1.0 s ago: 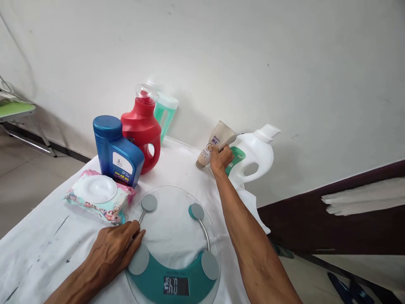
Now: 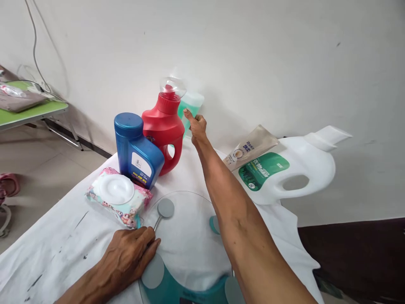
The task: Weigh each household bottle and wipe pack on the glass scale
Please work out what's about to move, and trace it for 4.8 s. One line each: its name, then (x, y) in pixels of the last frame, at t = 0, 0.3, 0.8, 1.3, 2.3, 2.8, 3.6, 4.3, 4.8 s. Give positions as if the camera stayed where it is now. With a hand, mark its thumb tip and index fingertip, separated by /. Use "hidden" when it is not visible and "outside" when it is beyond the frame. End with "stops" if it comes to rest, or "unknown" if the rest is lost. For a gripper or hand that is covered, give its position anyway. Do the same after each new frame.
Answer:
green Paodudu detergent bottle: (189, 110) (191, 116) (233, 147) (297, 245) (278, 221) (278, 221) (331, 237) outside (331, 213)
right hand: (180, 108)/(187, 117) (183, 112)/(188, 126) (232, 144)/(246, 160) (322, 296)/outside (279, 283)/outside (264, 277)/outside unknown

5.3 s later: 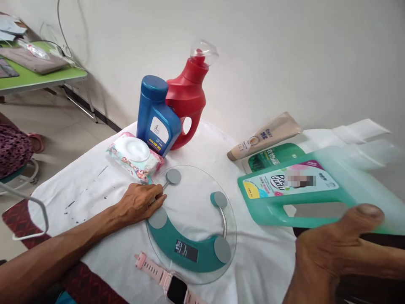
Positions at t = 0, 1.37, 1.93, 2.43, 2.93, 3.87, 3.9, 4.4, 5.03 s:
red OMO detergent bottle: (187, 101) (259, 136) (274, 210) (274, 205) (274, 201) (285, 210) (282, 210) (286, 221) outside
right hand: (351, 197)/(371, 202) (278, 151)/(287, 181) (277, 256)/(298, 284) unknown

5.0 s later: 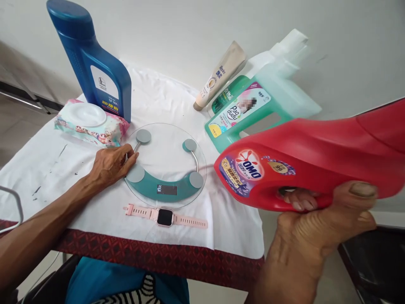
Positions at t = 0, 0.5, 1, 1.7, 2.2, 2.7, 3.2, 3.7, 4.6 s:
red OMO detergent bottle: (304, 165) (263, 144) (223, 146) stops
blue motor oil bottle: (96, 69) (96, 69) (96, 69) (112, 67) (185, 129) (196, 122) stops
right hand: (340, 175)/(330, 208) (299, 162)/(271, 180) unknown

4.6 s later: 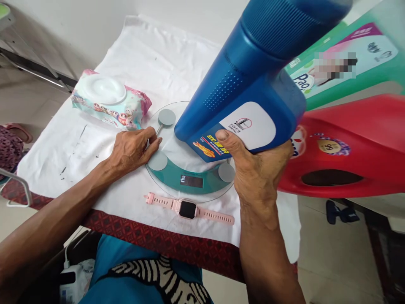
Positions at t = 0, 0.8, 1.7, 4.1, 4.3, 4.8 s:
blue motor oil bottle: (247, 97) (387, 227) (328, 199) stops
left hand: (159, 139)/(150, 146) (158, 140)/(149, 146) (156, 141)/(152, 147) (150, 132)/(143, 140) (159, 143)/(153, 123) (191, 163)/(207, 112)
right hand: (218, 129)/(243, 109) (348, 231)/outside (266, 185)/(315, 168) unknown

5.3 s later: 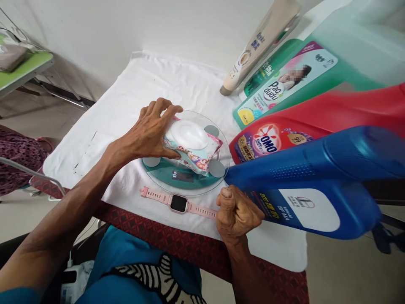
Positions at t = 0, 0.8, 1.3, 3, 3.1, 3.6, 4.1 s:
beige Rejoice tube: (258, 46) (258, 46) (258, 46) outside (226, 50) (218, 78) (194, 6)
pastel wet wipes pack: (191, 142) (194, 140) (203, 123) (234, 100) stops
left hand: (180, 159)/(185, 115) (187, 159)/(198, 105) (191, 139)/(194, 111) (270, 30)/outside (238, 99)/(219, 65) (226, 129)/(205, 97) (166, 93)/(170, 108)
right hand: (221, 189)/(221, 209) (222, 190)/(222, 209) (237, 194)/(234, 215) (243, 196)/(238, 216) (229, 199)/(230, 219) (213, 187)/(217, 206) (211, 179)/(217, 198)

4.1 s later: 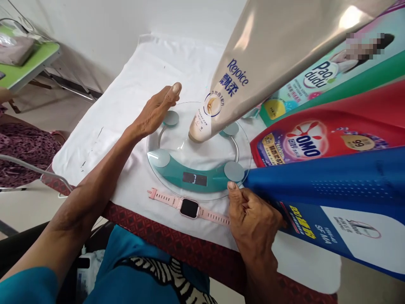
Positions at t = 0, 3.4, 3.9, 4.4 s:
clear plastic water bottle: (329, 1) (329, 1) (306, 3) (259, 8)
left hand: (176, 83)/(181, 101) outside outside unknown

